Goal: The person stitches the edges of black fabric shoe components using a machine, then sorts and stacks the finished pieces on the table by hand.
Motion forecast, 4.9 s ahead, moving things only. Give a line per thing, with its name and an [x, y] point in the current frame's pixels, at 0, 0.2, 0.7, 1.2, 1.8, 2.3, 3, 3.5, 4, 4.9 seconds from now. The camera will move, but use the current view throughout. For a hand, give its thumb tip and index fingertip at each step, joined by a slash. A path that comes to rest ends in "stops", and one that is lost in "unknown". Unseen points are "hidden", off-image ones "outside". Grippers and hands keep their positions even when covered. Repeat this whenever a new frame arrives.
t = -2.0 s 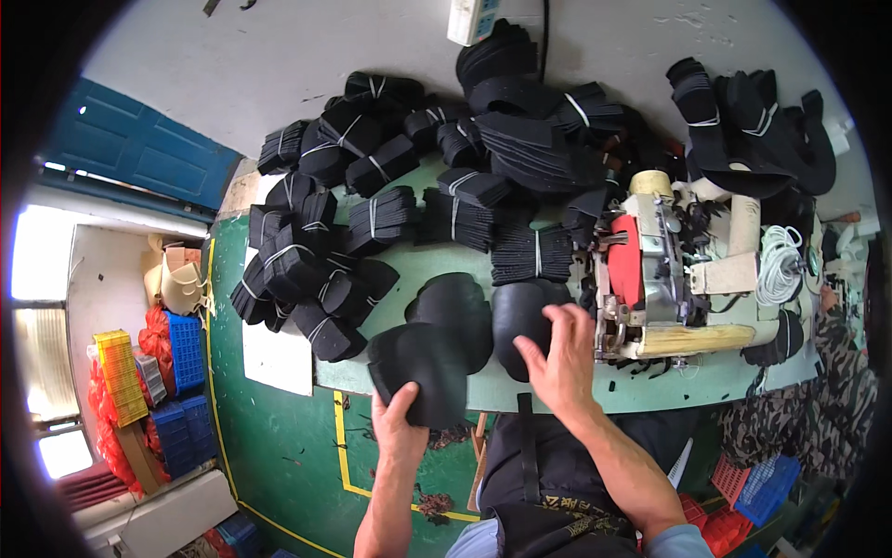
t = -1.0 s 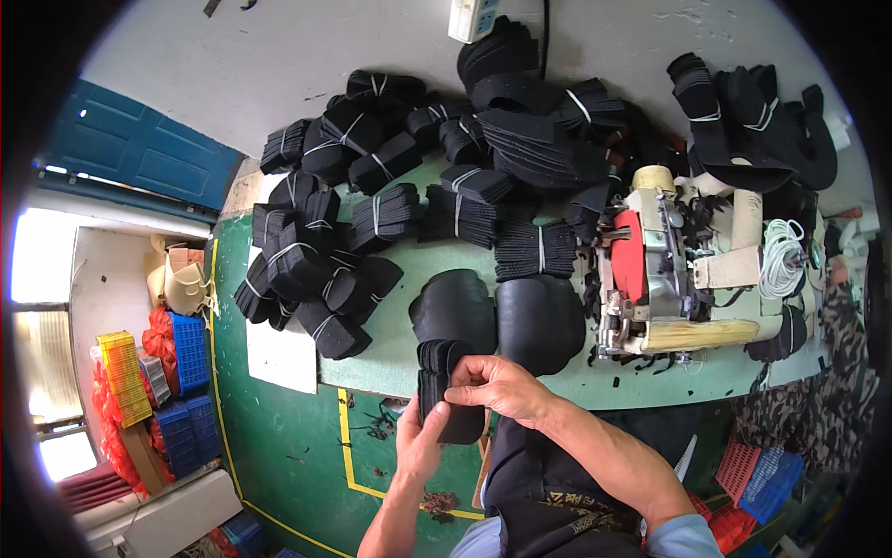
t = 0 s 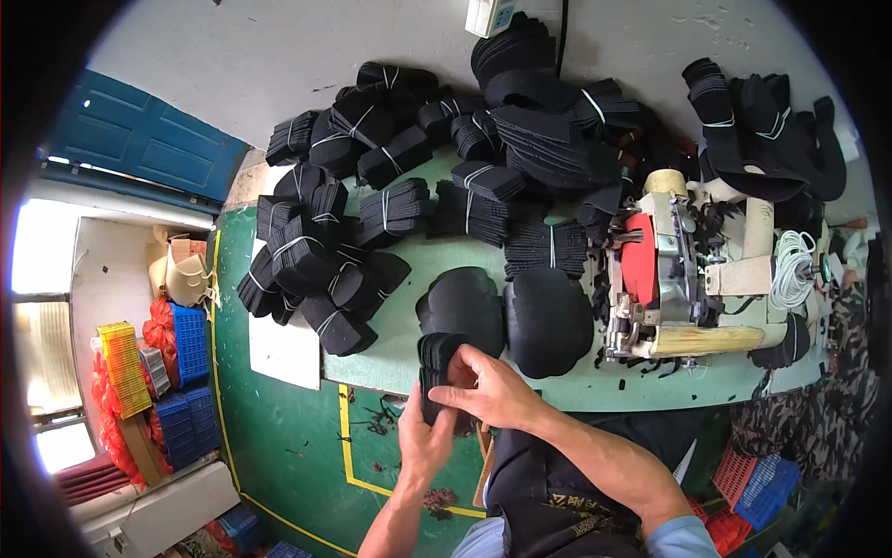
small stack of black shoe pieces: [439, 371] [455, 379] [452, 382] [404, 364] [434, 368] [459, 384] [444, 365] [444, 366] [429, 367] [431, 369]
left hand: [445, 400]/[436, 379] [463, 404]/[456, 382] [441, 398]/[450, 380] [404, 379]/[389, 349] [442, 395]/[433, 376] [447, 398]/[455, 382] [424, 375]/[420, 354] [447, 395]/[441, 374] [408, 379]/[413, 363] [424, 388]/[427, 377]
right hand: [438, 386]/[453, 374] [450, 386]/[461, 385] [456, 391]/[462, 386] [560, 324]/[582, 302] [438, 389]/[456, 373] [456, 395]/[464, 396] [473, 364]/[493, 360] [436, 386]/[451, 379] [488, 369]/[496, 365] [447, 372]/[468, 352]

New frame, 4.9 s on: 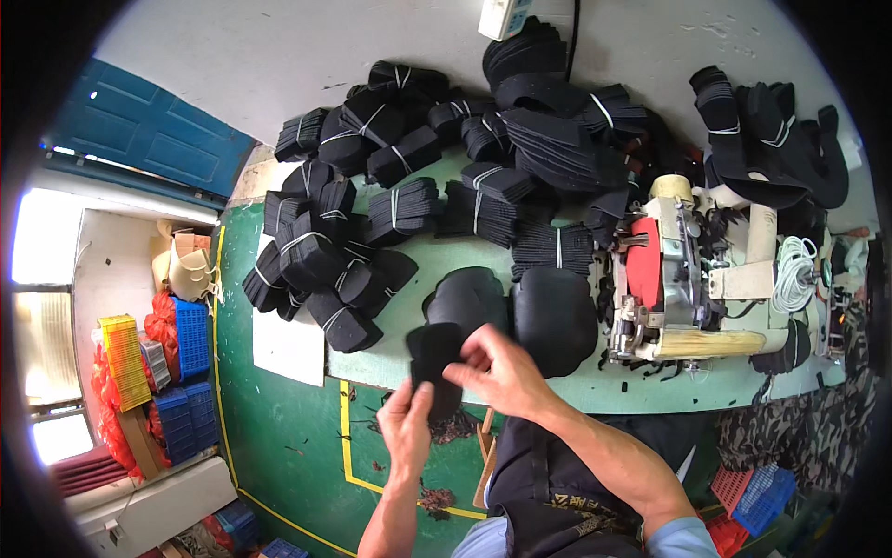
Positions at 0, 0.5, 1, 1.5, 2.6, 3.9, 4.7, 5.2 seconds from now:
small stack of black shoe pieces: [435, 368] [448, 370] [457, 370] [436, 364] hidden hidden hidden hidden
thick pile of rounded black shoe pieces: [555, 321] [555, 321] [555, 321] [555, 321] [527, 318] [537, 400] [601, 411] [626, 399]
left hand: [428, 388]/[431, 377] [423, 381]/[426, 375] [424, 377]/[432, 364] [430, 391]/[429, 389] [459, 316]/[429, 298] [484, 385]/[494, 358] [588, 430]/[563, 390] [586, 394]/[589, 377]
right hand: [451, 371]/[472, 352] [479, 374]/[488, 368] [482, 362]/[489, 359] [436, 382]/[453, 365] [531, 335]/[569, 315] [548, 434]/[578, 349] [630, 431]/[617, 375] [624, 408]/[645, 369]

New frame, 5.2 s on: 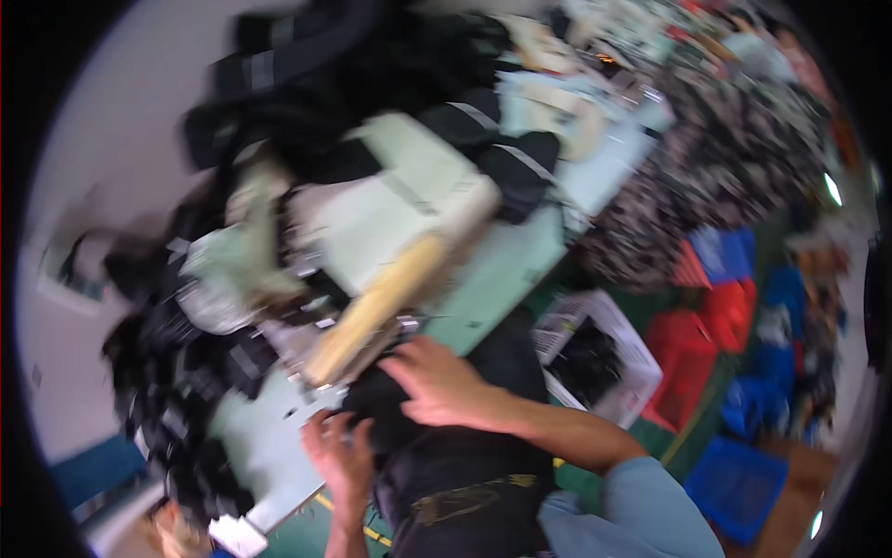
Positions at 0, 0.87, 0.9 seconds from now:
thick pile of rounded black shoe pieces: [390, 405] [375, 420] [375, 420]
left hand: [363, 426]/[346, 418] [319, 346]/[312, 339] [319, 344]/[312, 338]
right hand: [407, 405]/[387, 363] [365, 341]/[355, 332] [365, 341]/[356, 333]

